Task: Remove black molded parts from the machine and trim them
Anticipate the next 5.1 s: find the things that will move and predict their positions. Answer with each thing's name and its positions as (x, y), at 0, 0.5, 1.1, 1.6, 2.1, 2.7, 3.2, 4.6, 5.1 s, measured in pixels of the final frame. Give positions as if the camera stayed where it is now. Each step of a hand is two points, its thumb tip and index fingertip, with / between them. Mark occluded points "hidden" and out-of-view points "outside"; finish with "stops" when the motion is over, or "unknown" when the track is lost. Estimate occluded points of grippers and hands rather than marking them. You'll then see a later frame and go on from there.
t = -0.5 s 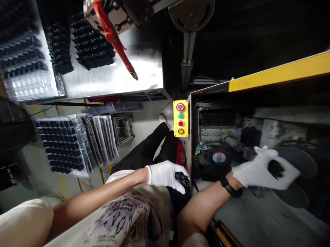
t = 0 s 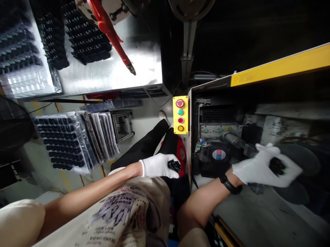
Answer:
black molded plastic shell: (174, 165) (176, 165) (169, 160) (167, 159) (156, 155) (79, 102) (62, 85) (49, 73) (49, 73)
black molded plastic shell: (277, 166) (280, 166) (277, 166) (281, 168) (239, 163) (93, 81) (56, 77) (56, 69) (56, 69)
black molded plastic shell: hidden hidden hidden hidden hidden hidden hidden (85, 74) (62, 73)
black molded plastic shell: hidden hidden hidden hidden hidden hidden hidden (55, 56) (112, 83)
left hand: (181, 179)/(179, 169) (182, 177)/(181, 168) (175, 171)/(175, 163) (171, 168)/(172, 162) (163, 165)/(165, 157) (88, 103)/(87, 99) (73, 88)/(71, 81) (83, 78)/(87, 75) (64, 75)/(70, 72)
right hand: (276, 150)/(273, 155) (274, 151)/(274, 155) (276, 150)/(276, 156) (278, 151)/(275, 157) (229, 142)/(243, 143) (89, 84)/(92, 82) (51, 73)/(55, 72) (45, 48)/(56, 46) (107, 93)/(118, 90)

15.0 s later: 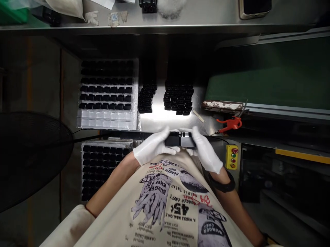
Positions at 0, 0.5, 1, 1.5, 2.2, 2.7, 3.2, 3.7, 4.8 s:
black molded plastic shell: (172, 139) (166, 138) (172, 136) (178, 137) (180, 134) (181, 134) (183, 135) (179, 135) (183, 142)
black molded plastic shell: (188, 140) (198, 139) (199, 139) (198, 139) (196, 134) (200, 133) (204, 135) (199, 136) (204, 141)
left hand: (173, 126)/(181, 136) (180, 137)/(182, 134) (166, 117)/(185, 127) (174, 120)/(189, 127) (177, 123)/(187, 124) (176, 120)/(190, 125) (194, 134)/(194, 125) (180, 123)/(190, 123) (194, 139)/(195, 131)
right hand: (189, 128)/(179, 131) (192, 128)/(189, 130) (195, 122)/(192, 136) (200, 119)/(190, 135) (204, 123)/(194, 128) (211, 121)/(197, 127) (208, 121)/(198, 128) (204, 124)/(193, 128) (204, 137)/(196, 139)

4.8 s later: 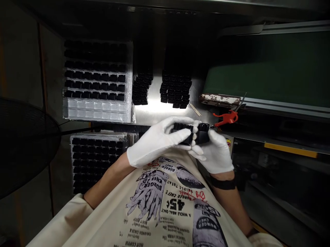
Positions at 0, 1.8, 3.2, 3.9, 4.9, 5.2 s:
black molded plastic shell: (183, 134) (176, 128) (172, 129) hidden (161, 132) (161, 141)
black molded plastic shell: (203, 134) (193, 128) (203, 130) (182, 116) (183, 119) (183, 119)
orange air blow gun: (227, 119) (227, 119) (227, 119) (227, 119) (196, 164) (189, 170)
left hand: (194, 130)/(195, 122) (183, 122)/(183, 112) (175, 113)/(186, 116) (165, 115)/(164, 112) (159, 130)/(161, 130) (161, 140)/(159, 137)
right hand: (205, 129)/(194, 131) (192, 123)/(185, 122) (215, 111)/(192, 123) (185, 117)/(188, 115) (192, 155)/(193, 155) (186, 162)/(189, 161)

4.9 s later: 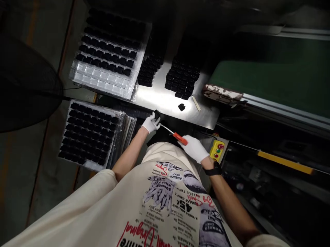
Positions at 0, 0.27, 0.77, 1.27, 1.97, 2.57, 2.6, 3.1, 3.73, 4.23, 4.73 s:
black molded plastic shell: (157, 115) (154, 123) (155, 126) (157, 132) (155, 132) (156, 135) (156, 135) (155, 137) (153, 133) (156, 138) (159, 140)
orange air blow gun: (180, 139) (173, 151) (172, 153) (178, 154) (177, 154) (177, 156) (177, 156) (176, 158) (177, 163) (178, 159) (181, 160)
left hand: (156, 112)/(157, 113) (155, 122)/(154, 119) (154, 126)/(154, 125) (158, 128)/(156, 131) (155, 133)/(153, 132) (158, 136)/(152, 135) (157, 136)/(152, 135) (155, 138)/(150, 137) (155, 134)/(153, 135) (159, 135)/(153, 137) (159, 140)/(159, 139)
right hand: (180, 140)/(182, 141) (174, 147)/(177, 148) (172, 148)/(177, 148) (177, 148)/(182, 149) (175, 148)/(181, 149) (176, 151)/(181, 151) (176, 151)/(180, 151) (177, 153)/(180, 153) (175, 156)/(179, 155) (178, 152)/(182, 152) (178, 152)/(184, 154)

